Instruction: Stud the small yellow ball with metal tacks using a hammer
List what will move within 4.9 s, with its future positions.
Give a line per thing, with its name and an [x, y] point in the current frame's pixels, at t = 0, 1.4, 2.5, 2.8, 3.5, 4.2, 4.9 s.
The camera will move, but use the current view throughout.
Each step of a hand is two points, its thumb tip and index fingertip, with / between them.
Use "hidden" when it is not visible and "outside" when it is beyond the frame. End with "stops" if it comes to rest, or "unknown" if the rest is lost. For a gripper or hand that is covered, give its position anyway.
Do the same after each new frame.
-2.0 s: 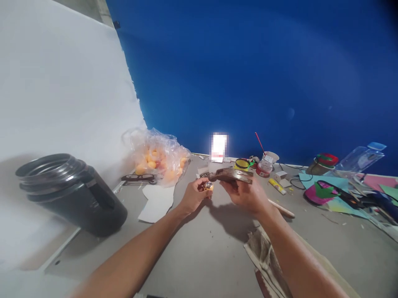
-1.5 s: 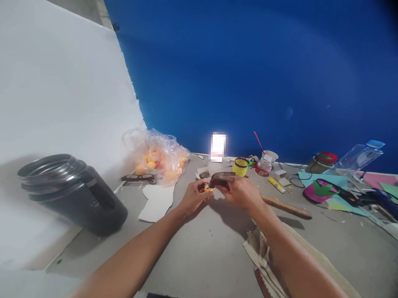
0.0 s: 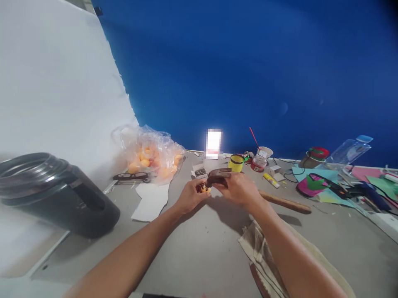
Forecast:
claw hammer with wooden handle: [261, 195] [262, 196] [240, 174] [266, 199] [267, 203] [255, 205] [255, 205]
small yellow ball studded with tacks: [206, 188] [206, 187] [206, 187] [207, 189] [188, 175] [193, 178] [192, 180]
left hand: [209, 194]/[212, 188] [211, 193]/[212, 186] [211, 195]/[211, 185] [211, 196]/[213, 186] [196, 180]/[193, 169] [198, 183]/[198, 178] [197, 183]/[197, 178]
right hand: [217, 183]/[219, 182] [218, 180]/[217, 175] [218, 179]/[215, 175] [219, 180]/[218, 178] [227, 189]/[227, 187] [216, 168]/[218, 171] [199, 172]/[201, 173]

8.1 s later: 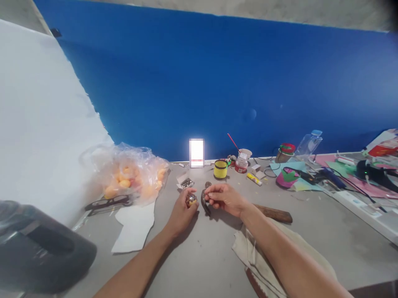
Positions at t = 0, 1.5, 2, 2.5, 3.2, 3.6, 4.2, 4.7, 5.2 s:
small yellow ball studded with tacks: [192, 199] [197, 200] stops
left hand: [196, 203]/[197, 192] [204, 204]/[201, 192] [206, 204]/[202, 192] [207, 204]/[202, 192] [206, 202]/[203, 191] [206, 203]/[203, 191] [207, 203]/[202, 191] [202, 202]/[199, 194] [202, 202]/[200, 197]

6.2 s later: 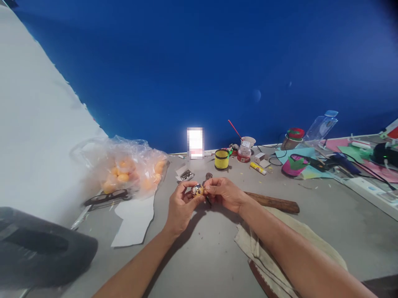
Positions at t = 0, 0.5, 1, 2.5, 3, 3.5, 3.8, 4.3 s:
small metal tack: [203, 189] [204, 188] [204, 191] [204, 193] [206, 196] [203, 194] [204, 193] [206, 191]
left hand: [205, 196]/[196, 186] [205, 196]/[198, 184] [205, 197]/[200, 184] [207, 195]/[207, 184] [210, 200]/[208, 187] [207, 199]/[203, 185] stops
right hand: [205, 188]/[207, 191] [204, 188]/[206, 190] [203, 191]/[206, 191] [205, 193]/[202, 192] [209, 197]/[210, 197] [206, 196]/[207, 194] stops

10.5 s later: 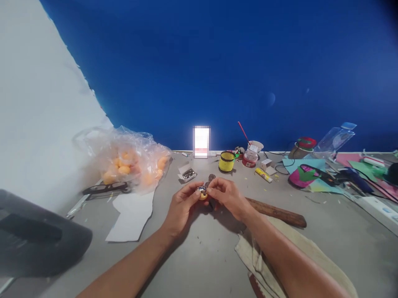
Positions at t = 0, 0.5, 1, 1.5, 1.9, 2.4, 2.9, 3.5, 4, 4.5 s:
left hand: [203, 190]/[203, 184] [207, 196]/[206, 185] [209, 198]/[208, 186] [207, 201]/[208, 187] [208, 195]/[207, 184] [208, 194]/[208, 183] [207, 194]/[207, 182] [209, 196]/[206, 183] [207, 195]/[205, 182] [203, 196]/[201, 180]
right hand: [205, 189]/[209, 193] [204, 197]/[203, 190] [203, 199]/[204, 194] [204, 199]/[204, 195] [204, 196]/[202, 190] [206, 195]/[205, 190] [205, 194]/[206, 188] [204, 195]/[203, 188] [203, 195]/[202, 187] [204, 199]/[198, 187]

